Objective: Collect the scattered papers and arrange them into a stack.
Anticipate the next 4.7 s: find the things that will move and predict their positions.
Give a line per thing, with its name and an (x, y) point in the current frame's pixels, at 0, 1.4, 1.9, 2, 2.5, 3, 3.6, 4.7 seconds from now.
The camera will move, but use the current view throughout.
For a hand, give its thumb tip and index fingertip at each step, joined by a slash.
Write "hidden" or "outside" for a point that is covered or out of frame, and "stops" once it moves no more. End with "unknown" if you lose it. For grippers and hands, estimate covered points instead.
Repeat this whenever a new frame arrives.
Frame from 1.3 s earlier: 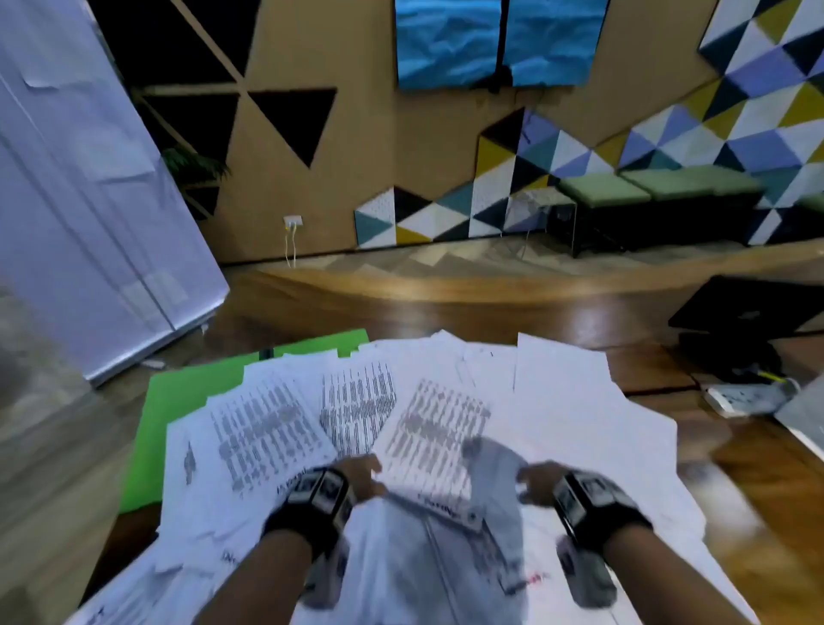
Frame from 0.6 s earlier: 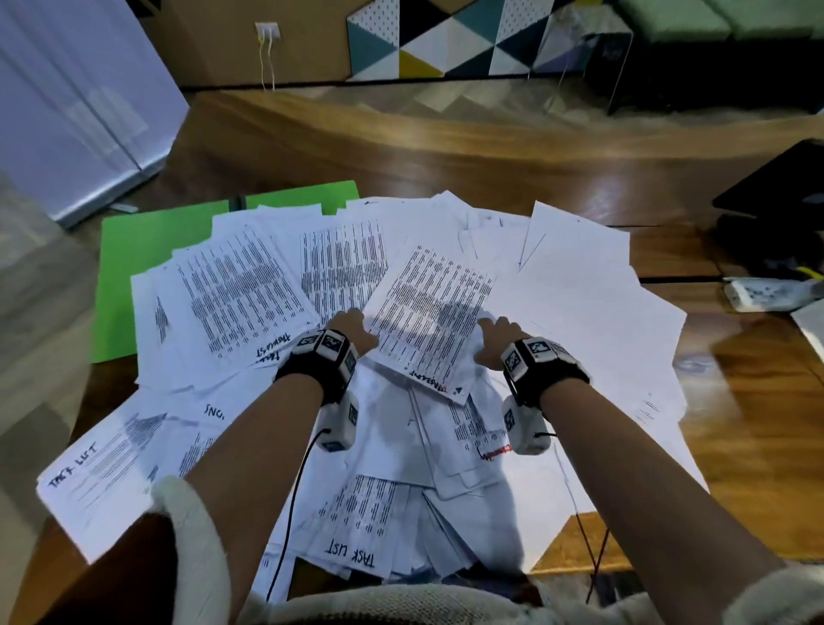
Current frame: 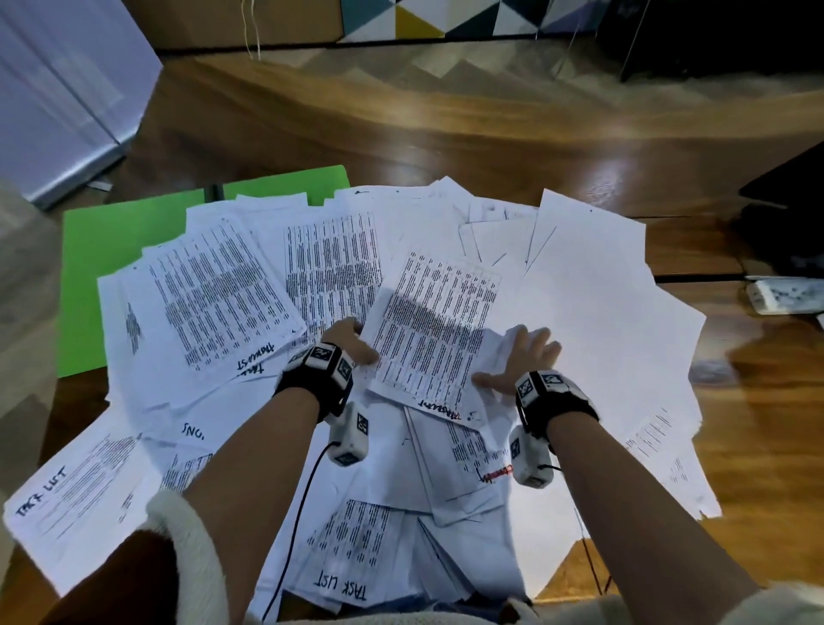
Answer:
stack of white papers: (431, 335) (431, 342) (429, 351) (422, 357) (422, 351) (443, 360) (416, 350) (412, 353)
blank white sheet: (605, 341) (637, 310) (542, 355) (506, 364) (491, 359) (452, 360) hidden hidden
blank sheet with black dot: (586, 245) (586, 245) (586, 245) (586, 245) (586, 245) (586, 245) (586, 245) (534, 284)
left hand: (376, 360)/(362, 336) (378, 392)/(361, 374) (392, 406)/(383, 392) (400, 394)/(376, 382) (395, 357)/(374, 355) (380, 358)/(371, 363) (359, 379)/(346, 370) (360, 375)/(353, 366)
right hand: (473, 377)/(524, 330) (591, 321)/(595, 310) (471, 331)/(481, 325) (471, 313)/(483, 323) (562, 350)/(608, 312) (527, 350)/(530, 335) (574, 336)/(610, 322) (575, 330)/(616, 312)

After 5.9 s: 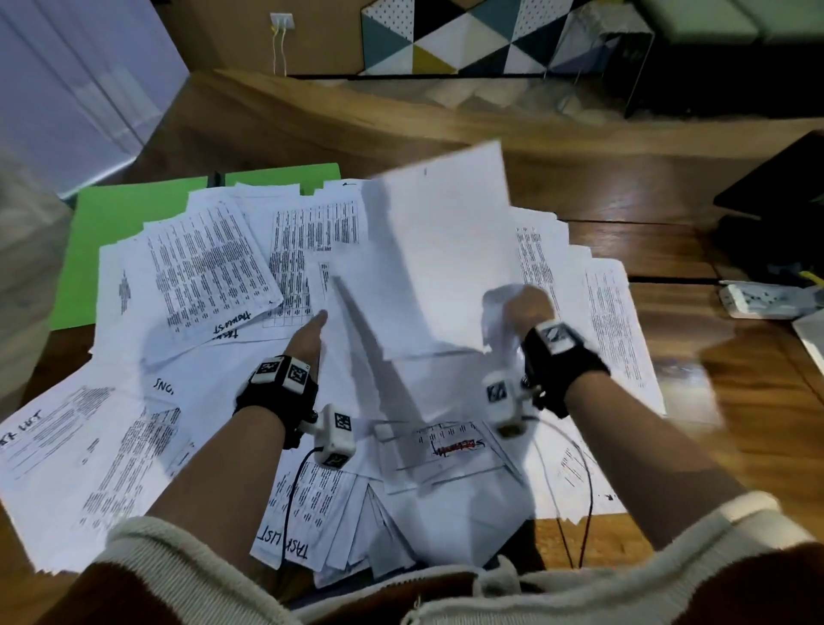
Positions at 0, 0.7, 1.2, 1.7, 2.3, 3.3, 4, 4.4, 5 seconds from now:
stack of white papers: (380, 348) (374, 325) (372, 307) (374, 304) (384, 318) (381, 326) (387, 324) (386, 318) (363, 327)
blank sheet with black dot: (440, 251) (372, 319) hidden hidden hidden hidden hidden hidden hidden
paper bundle with handwritten heading: hidden hidden (502, 290) (515, 294) (520, 264) (537, 150) (490, 106) (482, 48) (475, 247)
left hand: (336, 307)/(324, 326) (312, 355)/(304, 349) (316, 333)/(301, 320) (316, 331)/(297, 315) (324, 348)/(306, 334) (315, 351)/(301, 338) (328, 348)/(318, 336) (328, 342)/(315, 327) (324, 337)/(308, 329)
right hand: (513, 303)/(516, 300) (463, 351)/(504, 329) (544, 303)/(553, 301) (536, 305)/(588, 295) (583, 281)/(582, 278) (647, 182)/(639, 170) (612, 119)/(603, 101) (621, 66)/(618, 42) (544, 261)/(546, 258)

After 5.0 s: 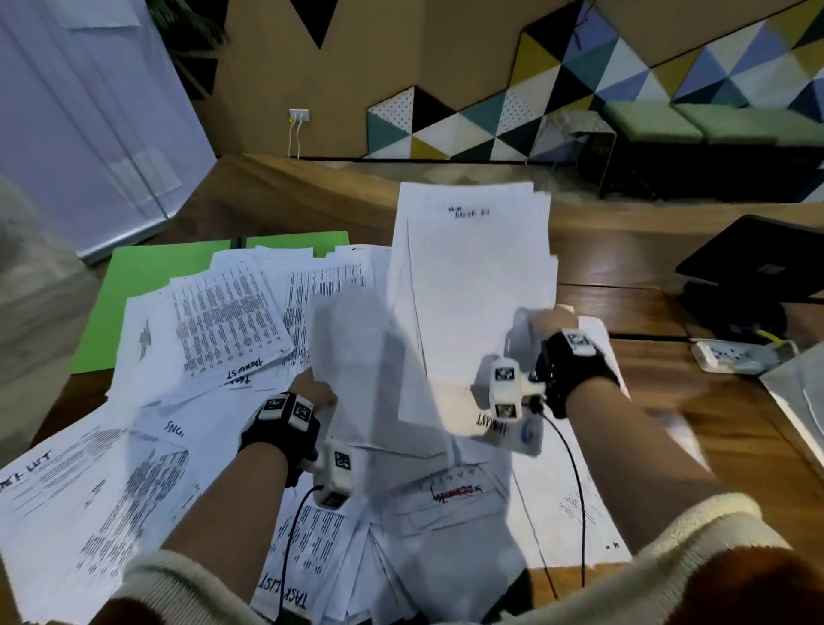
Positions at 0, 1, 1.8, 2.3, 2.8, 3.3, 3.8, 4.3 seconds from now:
stack of white papers: (367, 374) (413, 335) (431, 302) (425, 303) (433, 327) (417, 298) (353, 367) (344, 385)
paper bundle with handwritten heading: (470, 303) (423, 323) hidden hidden hidden hidden hidden hidden
white sheet with pen sketch: hidden hidden hidden hidden hidden hidden (500, 382) (478, 376)
left hand: (331, 382)/(316, 375) (365, 350)/(359, 342) (384, 295)/(341, 265) (384, 305)/(356, 274) (399, 320)/(370, 290) (374, 312)/(375, 304) (315, 370)/(309, 360) (298, 389)/(287, 378)
right hand: (530, 315)/(533, 313) (461, 367)/(469, 363) (470, 331)/(483, 305) (496, 281)/(515, 234) (478, 328)/(491, 296) (467, 298)/(469, 284) (525, 386)/(588, 384) (525, 400)/(530, 386)

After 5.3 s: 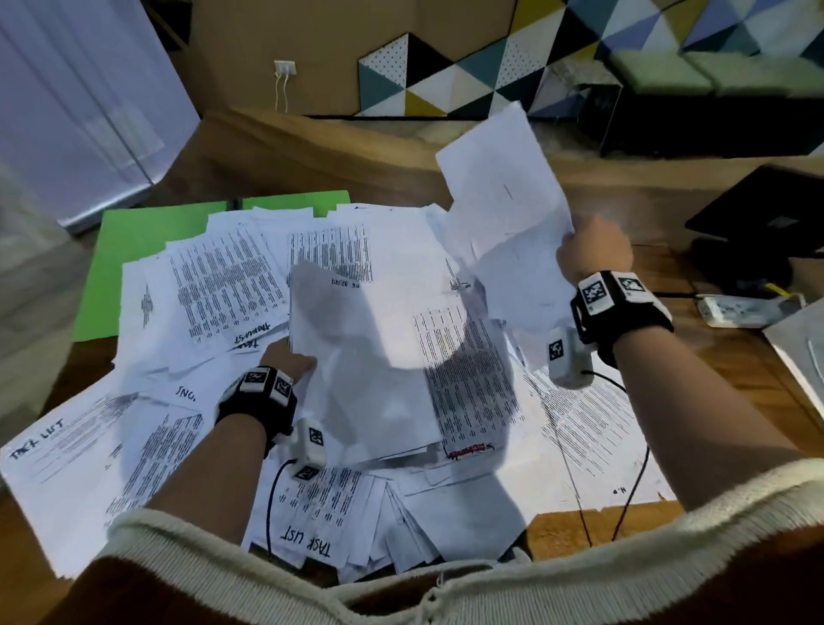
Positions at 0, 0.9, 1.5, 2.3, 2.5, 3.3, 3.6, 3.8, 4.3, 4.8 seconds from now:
stack of white papers: (360, 367) (388, 372) (401, 368) (410, 362) (406, 359) (377, 365) (379, 371) (380, 374) (359, 376) (387, 384)
white sheet with pen sketch: (512, 216) (447, 325) (426, 330) (412, 358) hidden hidden hidden hidden hidden hidden
printed table sheets: (586, 412) (586, 412) (586, 412) (554, 357) (560, 363) (562, 342) (538, 265) (497, 234) (456, 371) (437, 404)
left hand: (312, 362)/(304, 356) (342, 331)/(314, 342) (370, 328)/(346, 339) (361, 356)/(346, 350) (361, 354)/(342, 349) (329, 367)/(313, 349) (327, 372)/(318, 359) (330, 373)/(320, 359) (332, 376)/(321, 370) (348, 369)/(313, 363)
right hand: (579, 239)/(572, 230) (497, 364)/(497, 361) (488, 350)/(485, 356) (536, 358)/(557, 333) (552, 379)/(597, 343) (596, 288)/(594, 288) (602, 223)/(590, 215) (591, 207)/(577, 188) (518, 365)/(514, 365) (504, 364)/(498, 365)

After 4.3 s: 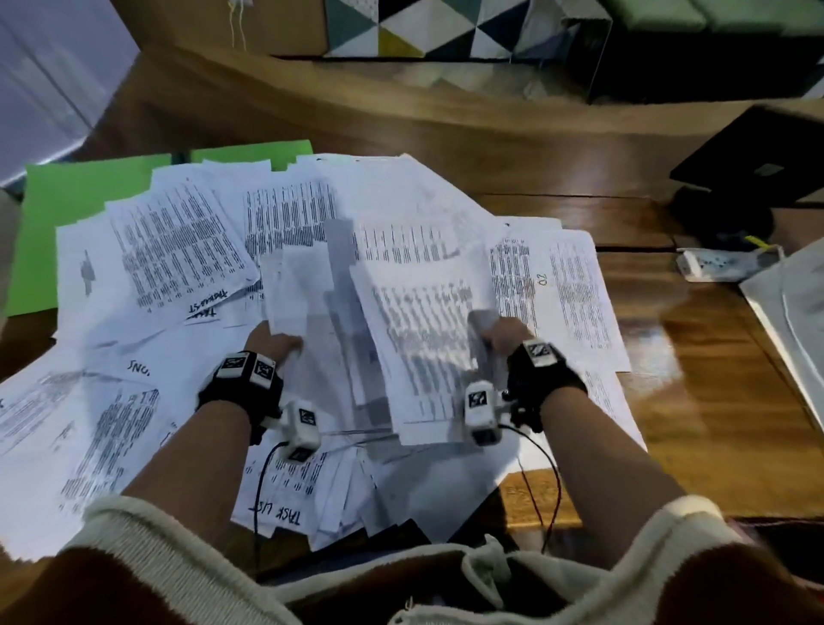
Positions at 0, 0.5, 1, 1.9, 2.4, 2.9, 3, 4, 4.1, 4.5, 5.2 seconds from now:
stack of white papers: (328, 341) (357, 350) (362, 330) (346, 346) (318, 353) (321, 358) (322, 355) (332, 334) (335, 334) (346, 340) (348, 345)
printed table sheets: (425, 335) (404, 371) (363, 327) hidden hidden hidden hidden hidden hidden hidden hidden
printed sheets with red writing: hidden hidden hidden (458, 308) (477, 336) (504, 349) (503, 305) (465, 276) (465, 275) (509, 232) (453, 160)
left hand: (298, 342)/(287, 336) (315, 335)/(278, 329) (314, 315)/(297, 320) (293, 334)/(286, 316) (264, 353)/(227, 336) (260, 347)/(239, 329) (260, 347)/(248, 331) (280, 324)/(264, 307) (283, 325)/(264, 310) (286, 330)/(270, 315) (275, 287)/(265, 312)
right hand: (492, 326)/(489, 326) (478, 326)/(472, 327) (438, 308)/(442, 299) (480, 319)/(481, 313) (557, 319)/(557, 319) (559, 317)/(571, 315) (574, 290)/(577, 283) (485, 292)/(513, 275) (489, 290)/(511, 277) (565, 227)/(561, 229) (487, 197)/(494, 177)

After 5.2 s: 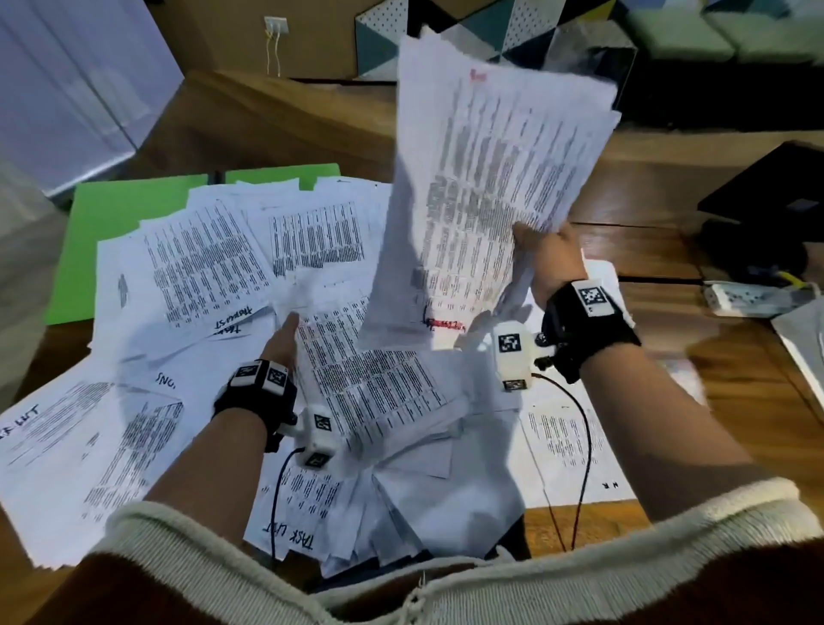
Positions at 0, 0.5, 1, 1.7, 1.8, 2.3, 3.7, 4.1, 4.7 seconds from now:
stack of white papers: (367, 367) (345, 367) (383, 376) (380, 370) (379, 372) (381, 369) (377, 380) (389, 382) (378, 357)
printed sheets with red writing: (483, 200) (447, 362) (405, 379) (380, 370) hidden hidden hidden hidden hidden
lightly printed letter sheets: hidden (503, 295) (503, 295) (503, 295) (494, 297) (513, 332) (494, 324) (415, 431) (397, 366)
left hand: (299, 308)/(288, 330) (294, 301)/(287, 323) (325, 347)/(300, 344) (332, 351)/(309, 329) (330, 350)/(308, 329) (334, 350)/(299, 327) (341, 332)/(307, 341) (345, 338)/(319, 348) (318, 343)/(296, 327)
right hand: (512, 230)/(519, 210) (499, 341)/(504, 346) (465, 354)/(470, 355) (453, 344)/(459, 314) (488, 336)/(503, 315) (530, 370)/(578, 354) (570, 321)/(576, 319) (466, 393)/(484, 372) (544, 355)/(560, 341)

